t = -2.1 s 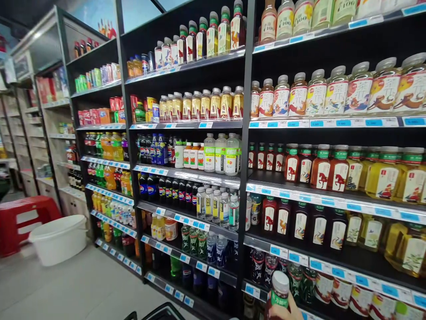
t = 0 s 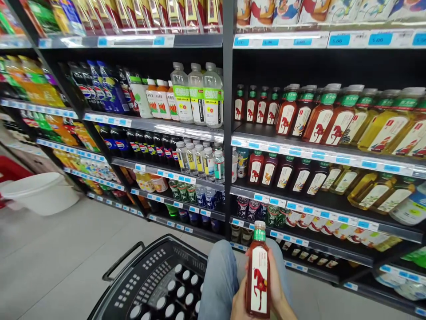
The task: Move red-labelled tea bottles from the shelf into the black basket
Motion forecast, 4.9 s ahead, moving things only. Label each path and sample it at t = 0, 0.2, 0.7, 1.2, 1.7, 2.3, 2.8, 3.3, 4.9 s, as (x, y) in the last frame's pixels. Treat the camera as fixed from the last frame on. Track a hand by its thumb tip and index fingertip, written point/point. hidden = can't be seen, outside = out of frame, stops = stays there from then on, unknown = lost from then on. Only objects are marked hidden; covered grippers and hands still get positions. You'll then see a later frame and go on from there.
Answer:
tea bottle with red horse label: (258, 274) (260, 272) (263, 273) (266, 273) (266, 274) (266, 273) (267, 266) (276, 284) (268, 283)
left hand: (270, 307)/(255, 270) (267, 304)/(259, 273) (265, 306)/(259, 270) (267, 310)/(259, 272) (267, 313)/(262, 277) (265, 311)/(261, 279) (271, 305)/(259, 277) outside/(277, 302) (259, 303)/(265, 295)
right hand: (268, 248)/(249, 257) (269, 247)/(249, 259) (272, 246)/(251, 258) (274, 248)/(254, 258) (275, 249)/(255, 260) (275, 249)/(256, 256) (273, 252)/(274, 247) (283, 241)/(268, 247) (272, 243)/(261, 252)

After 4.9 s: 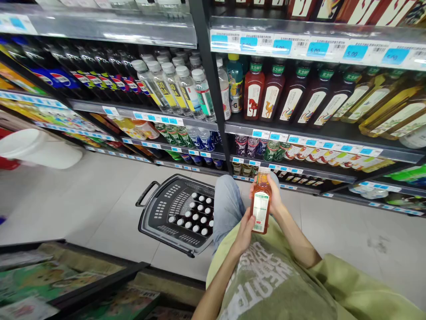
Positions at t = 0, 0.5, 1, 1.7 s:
tea bottle with red horse label: (261, 203) (258, 198) (256, 206) (251, 216)
left hand: (253, 215)/(259, 208) (257, 212)/(253, 201) (242, 208)/(264, 213) (233, 205)/(241, 204)
right hand: (266, 174)/(255, 182) (266, 173)/(257, 179) (265, 174)/(254, 178) (241, 197)/(242, 202)

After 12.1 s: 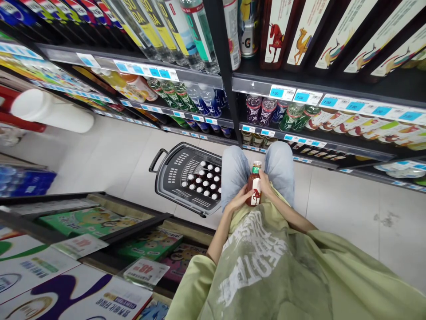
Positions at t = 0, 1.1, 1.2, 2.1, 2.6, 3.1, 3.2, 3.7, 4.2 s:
tea bottle with red horse label: (254, 186) (253, 186) (253, 186) (246, 190) (250, 189) stops
left hand: (254, 190)/(255, 183) (259, 197)/(252, 185) (258, 196)/(252, 184) (242, 184)/(254, 188) (251, 188)/(251, 182) (248, 185)/(252, 181) stops
right hand: (259, 168)/(253, 176) (256, 169)/(252, 173) (257, 169)/(251, 171) (251, 175)/(246, 175) stops

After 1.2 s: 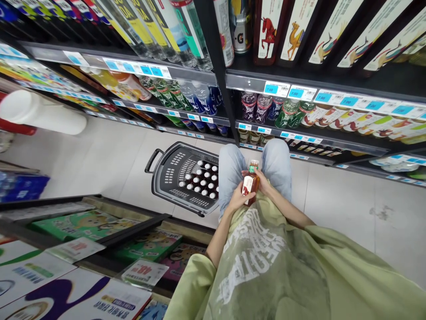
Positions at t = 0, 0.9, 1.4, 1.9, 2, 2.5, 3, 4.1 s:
tea bottle with red horse label: (250, 184) (244, 188) (247, 187) (248, 187) (248, 187) (249, 187) (249, 187) (237, 199)
left hand: (255, 194)/(249, 182) (239, 182)/(252, 186) (248, 186)/(249, 180) (245, 183)/(249, 179) (245, 183)/(249, 178) (244, 183)/(248, 178) (243, 181)/(250, 181) (233, 185)/(228, 178)
right hand: (253, 167)/(248, 169) (248, 173)/(242, 173) (247, 174)/(245, 171) (247, 173)/(244, 171) (247, 173)/(244, 171) (247, 173)/(245, 171) (248, 172)/(245, 171) (230, 184)/(233, 185)

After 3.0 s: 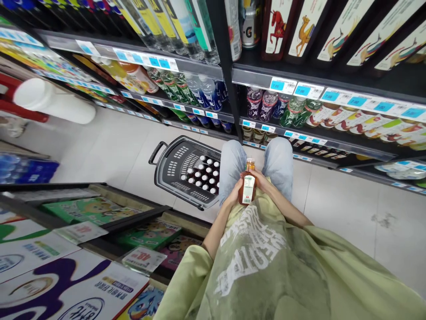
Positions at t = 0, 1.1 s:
tea bottle with red horse label: (249, 183) (236, 194)
left hand: (243, 177)/(250, 178) (233, 180)/(229, 173)
right hand: (249, 169)/(246, 168) (231, 179)/(233, 180)

